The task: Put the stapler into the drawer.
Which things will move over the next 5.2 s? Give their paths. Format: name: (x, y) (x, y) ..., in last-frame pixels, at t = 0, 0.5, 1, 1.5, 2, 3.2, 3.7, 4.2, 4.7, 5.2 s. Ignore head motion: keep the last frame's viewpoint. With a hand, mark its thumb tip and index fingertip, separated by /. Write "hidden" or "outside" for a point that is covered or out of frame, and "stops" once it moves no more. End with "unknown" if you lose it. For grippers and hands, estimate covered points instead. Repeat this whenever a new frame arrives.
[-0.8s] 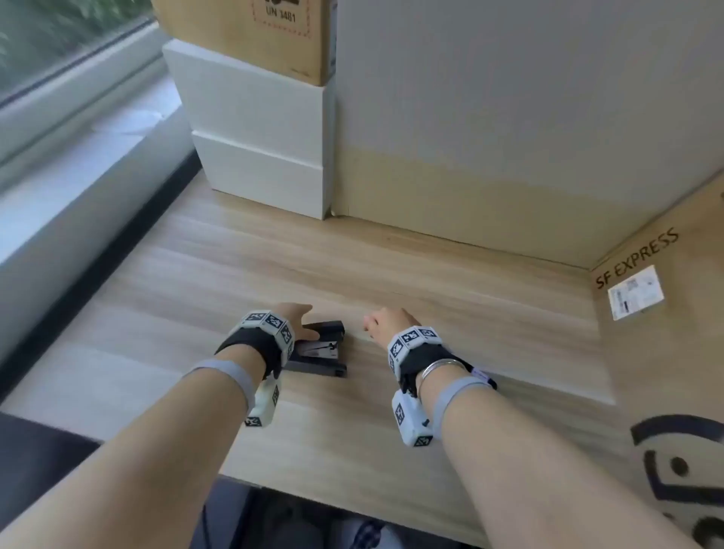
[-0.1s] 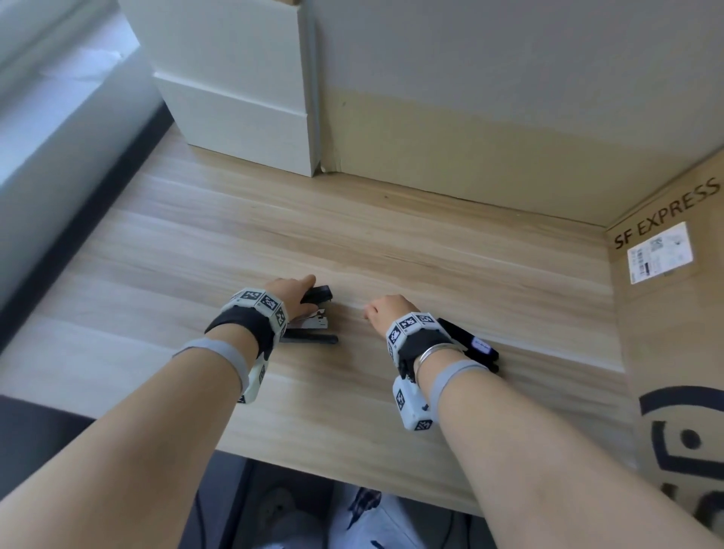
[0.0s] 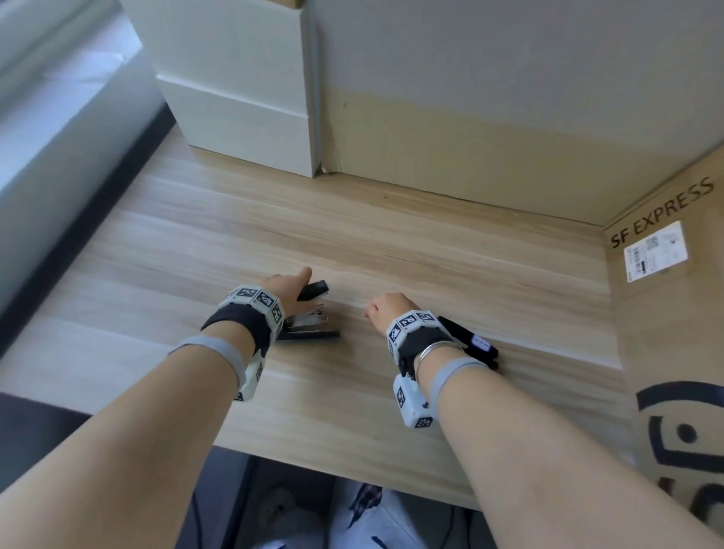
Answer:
dark gray stapler: (308, 314) (307, 333) (183, 357) outside (74, 494) (124, 468) hidden hidden hidden hidden
slim black stapler: (471, 343) (471, 343) (471, 343) (471, 343) (471, 343) (471, 343) (471, 343) (471, 343) (439, 337) (418, 336)
left hand: (314, 304)/(299, 289) (307, 331)/(304, 315) (188, 348)/(171, 339) (14, 477)/outside (85, 497)/(61, 505) (126, 474)/(109, 450) (93, 402)/(102, 401) (271, 340)/(271, 343) (314, 325)/(317, 334) (306, 341)/(306, 346)
right hand: (373, 303)/(374, 318) (366, 314)/(369, 330) (283, 332)/(287, 323) (195, 370)/(193, 339) (177, 378)/(180, 340) (181, 379)/(182, 342) (209, 379)/(212, 351) (434, 348)/(433, 324) (440, 363)/(455, 332) (419, 352)/(435, 334)

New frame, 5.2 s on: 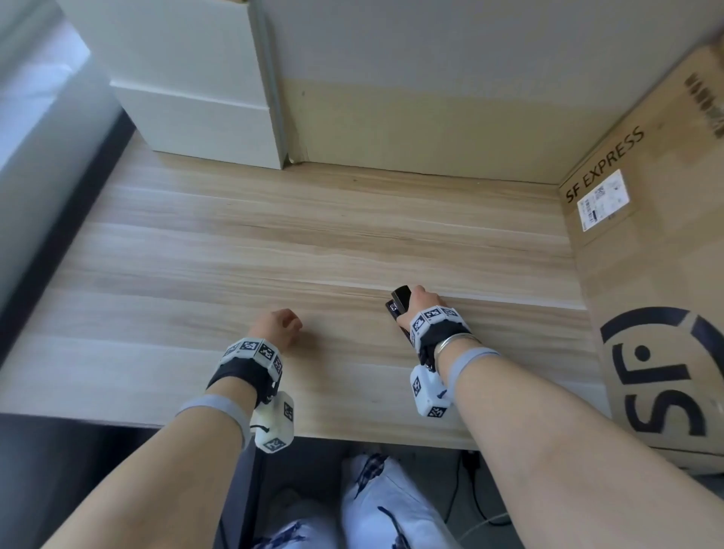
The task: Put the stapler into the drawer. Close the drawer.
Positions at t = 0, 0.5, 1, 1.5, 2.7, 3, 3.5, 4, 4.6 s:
slim black stapler: (400, 304) (280, 341) (136, 465) (171, 508) (165, 518) (165, 518) (165, 518) (165, 518) hidden
gray drawer with wooden front: (235, 492) (235, 492) (235, 492) (235, 492) (235, 492) (235, 492) (216, 498) (216, 470) (234, 419)
left hand: (296, 323)/(297, 328) (191, 369)/(199, 377) (70, 487)/(86, 486) (101, 523)/(109, 528) (98, 543)/(109, 543) outside outside outside (147, 441)/(137, 464)
right hand: (402, 319)/(416, 301) (268, 359)/(287, 321) (101, 470)/(137, 429) (160, 494)/(182, 470) (181, 468)/(187, 458) (127, 448)/(115, 464) (197, 371)/(186, 344) stops

